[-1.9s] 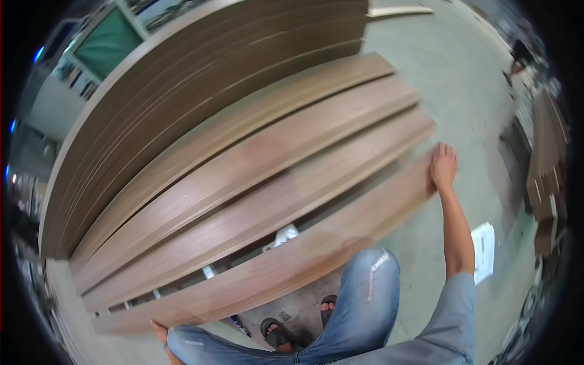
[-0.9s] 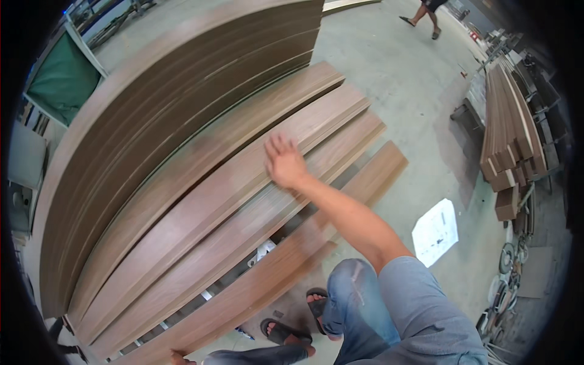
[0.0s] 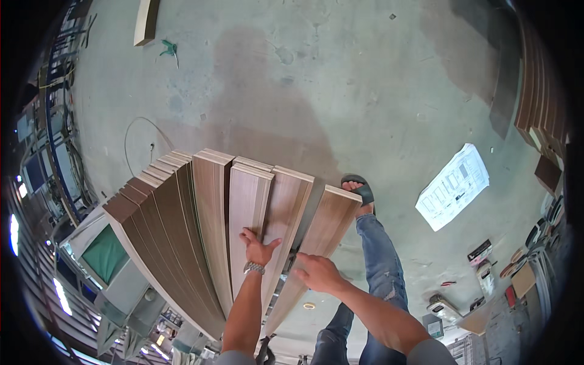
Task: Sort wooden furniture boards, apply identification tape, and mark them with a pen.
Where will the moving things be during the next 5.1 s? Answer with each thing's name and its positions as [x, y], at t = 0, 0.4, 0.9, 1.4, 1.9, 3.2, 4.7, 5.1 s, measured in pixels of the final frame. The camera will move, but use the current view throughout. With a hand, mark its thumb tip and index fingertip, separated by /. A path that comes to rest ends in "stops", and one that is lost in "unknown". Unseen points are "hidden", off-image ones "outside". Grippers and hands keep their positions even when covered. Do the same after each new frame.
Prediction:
long wooden board: [245, 237] [246, 244] [251, 236] [253, 242] [279, 238] [255, 265] [272, 272] [285, 246]
left hand: [277, 241]/[241, 227] [281, 244]/[243, 229] [284, 239]/[246, 225] [267, 237]/[233, 222] [266, 261]/[240, 253] [247, 255]/[219, 245] [249, 272]/[257, 267] [266, 280]/[269, 274]
right hand: [296, 270]/[297, 254] [306, 253]/[309, 242] [316, 253]/[319, 244] [289, 186]/[286, 168] [294, 186]/[284, 164] [258, 176]/[249, 153] [263, 143]/[263, 124] [311, 151]/[310, 131]

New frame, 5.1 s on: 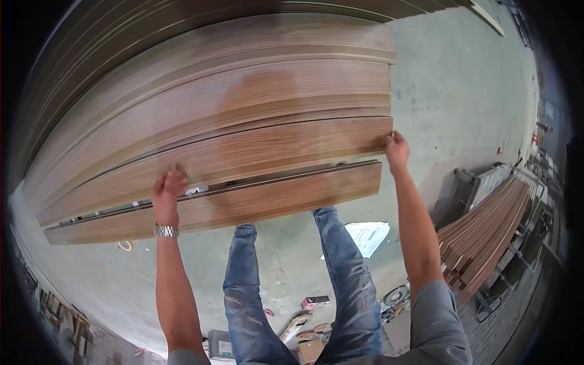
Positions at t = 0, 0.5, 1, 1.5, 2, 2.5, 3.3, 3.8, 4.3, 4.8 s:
long wooden board: [237, 157] [241, 157] [213, 156] hidden hidden hidden hidden hidden hidden hidden
long wooden board: [228, 100] [228, 100] [228, 100] [222, 139] [183, 195] [130, 208] [211, 133] [219, 161] stops
long wooden board: hidden hidden hidden hidden [219, 111] [219, 111] [219, 111] [219, 111] [219, 111] [209, 119]
left hand: [168, 173]/[170, 169] [216, 185]/[219, 191] [219, 187]/[217, 190] [192, 180]/[210, 180] [201, 204]/[219, 192] [96, 223]/[109, 204] [103, 165]/[117, 155] [178, 167]/[184, 168] [255, 195]/[259, 199] [237, 203]/[239, 201]
right hand: [384, 136]/[392, 128] [376, 141]/[383, 134] [378, 113]/[390, 105] [358, 139]/[364, 133] [373, 153]/[358, 160] [426, 153]/[417, 160] [430, 99]/[424, 117] [393, 93]/[398, 96] [374, 116]/[371, 122] [385, 87]/[381, 97]

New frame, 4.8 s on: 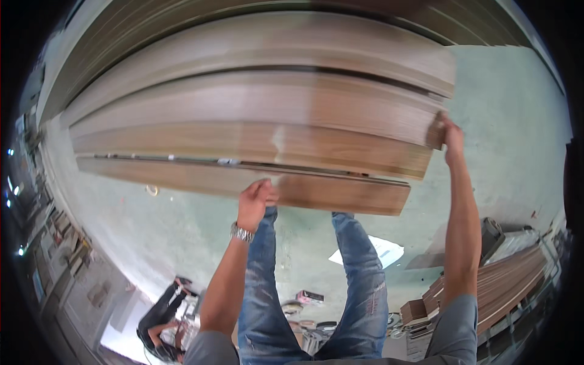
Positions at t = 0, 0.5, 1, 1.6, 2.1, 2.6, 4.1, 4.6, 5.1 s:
long wooden board: [260, 100] [216, 123] [209, 152] [217, 148] [171, 101] stops
roll of masking tape: [152, 190] [152, 190] [152, 190] [152, 190] [152, 190] [152, 190] [147, 186] [126, 182] [149, 183]
left hand: [268, 182]/[271, 181] [157, 131]/[175, 117] [198, 165]/[218, 163] [200, 160]/[214, 164] [319, 261]/[322, 258] [253, 289]/[256, 289] [152, 209]/[150, 204] [127, 195]/[126, 189] [150, 201]/[150, 196]
right hand: [442, 113]/[436, 121] [490, 153]/[473, 162] [483, 180]/[474, 188] [451, 164]/[451, 168] [358, 256]/[361, 247] [271, 286]/[274, 279] [165, 187]/[154, 175] [161, 179]/[160, 168] [156, 189]/[158, 183]

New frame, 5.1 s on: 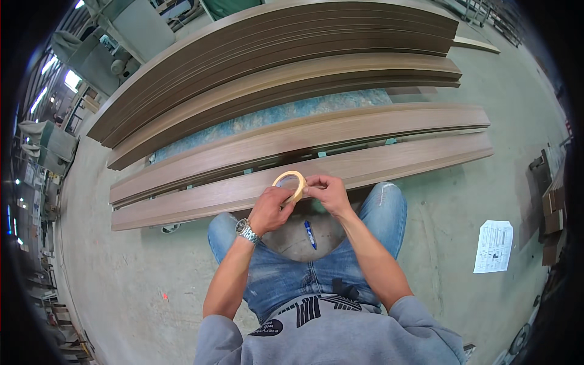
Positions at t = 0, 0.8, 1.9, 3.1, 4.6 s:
roll of masking tape: [289, 186] [278, 174] [279, 177] [269, 185] [269, 138]
left hand: [294, 203]/[294, 196] [302, 166]/[300, 166] [310, 168]/[302, 164] [269, 182]/[264, 180] [295, 122]/[292, 122]
right hand: [304, 189]/[305, 184] [323, 165]/[326, 166] [304, 188]/[310, 170] [310, 188]/[319, 166] [313, 128]/[319, 129]

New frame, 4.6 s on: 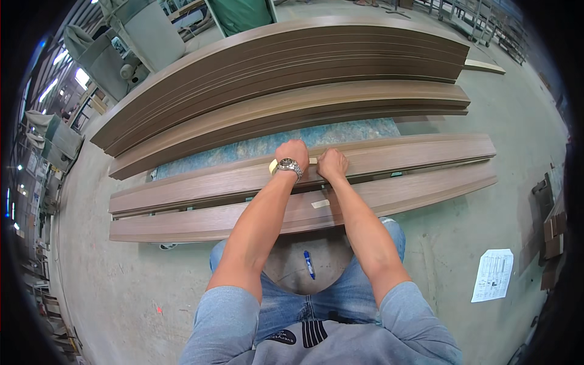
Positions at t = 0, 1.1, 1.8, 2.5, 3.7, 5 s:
roll of masking tape: [275, 166] [279, 162] [276, 168] [191, 271] hidden hidden
blue marker pen: [309, 265] [309, 265] [309, 265] [309, 265] [306, 244] [339, 203]
left hand: [302, 152]/[299, 151] [308, 154]/[305, 151] [310, 163]/[306, 158] [193, 270]/[190, 268] [254, 204]/[249, 200] [256, 202]/[251, 198]
right hand: [320, 157]/[326, 158] [304, 174]/[308, 161] [300, 182]/[303, 160] [307, 177]/[315, 159] [301, 247]/[302, 243] [325, 202]/[329, 201]

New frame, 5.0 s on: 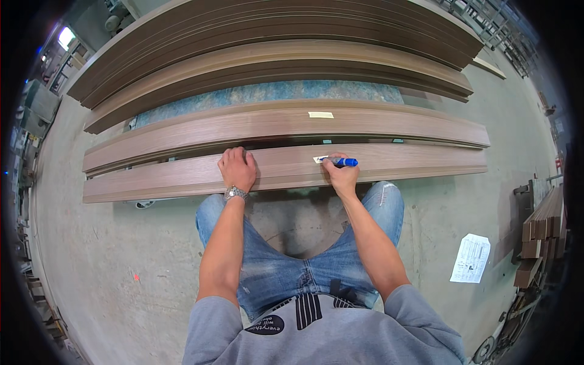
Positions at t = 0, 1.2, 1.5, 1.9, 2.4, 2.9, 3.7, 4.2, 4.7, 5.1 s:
blue marker pen: [341, 162] [344, 162] [347, 163] [351, 157] [336, 114] [334, 116] [344, 117] stops
right hand: [325, 159]/[329, 158] [328, 159]/[332, 158] [331, 159]/[335, 159] [334, 148]/[338, 148] [319, 113]/[322, 114] [320, 115]/[323, 115] [329, 113]/[333, 115] stops

